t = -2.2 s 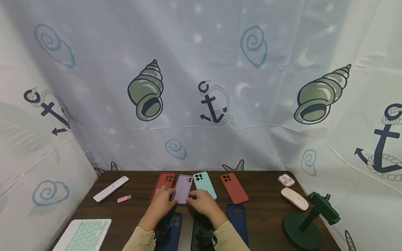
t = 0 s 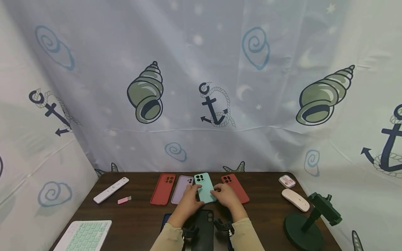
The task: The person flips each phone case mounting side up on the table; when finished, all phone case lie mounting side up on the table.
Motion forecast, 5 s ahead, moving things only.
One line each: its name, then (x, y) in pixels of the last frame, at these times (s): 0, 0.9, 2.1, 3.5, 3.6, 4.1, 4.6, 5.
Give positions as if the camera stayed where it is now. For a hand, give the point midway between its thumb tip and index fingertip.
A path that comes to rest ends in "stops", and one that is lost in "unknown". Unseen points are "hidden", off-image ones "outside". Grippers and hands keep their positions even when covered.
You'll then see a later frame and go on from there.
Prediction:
left hand: (198, 194) (200, 197) (204, 189) (197, 190) (197, 191) (197, 196) (196, 194) (208, 190)
right hand: (207, 189) (208, 189) (205, 186) (205, 193) (205, 193) (205, 193) (205, 192) (218, 185)

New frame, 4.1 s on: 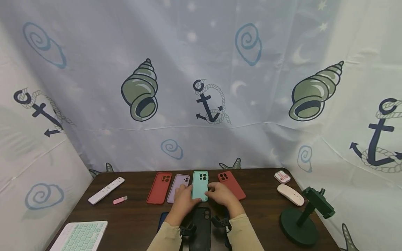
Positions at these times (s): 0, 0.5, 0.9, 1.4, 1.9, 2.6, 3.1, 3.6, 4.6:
left hand: (193, 192) (192, 190) (204, 186) (220, 187) (223, 189) (223, 191) (222, 191) (224, 192) (226, 187)
right hand: (201, 189) (200, 188) (213, 181) (234, 181) (237, 184) (236, 185) (235, 186) (234, 186) (229, 186)

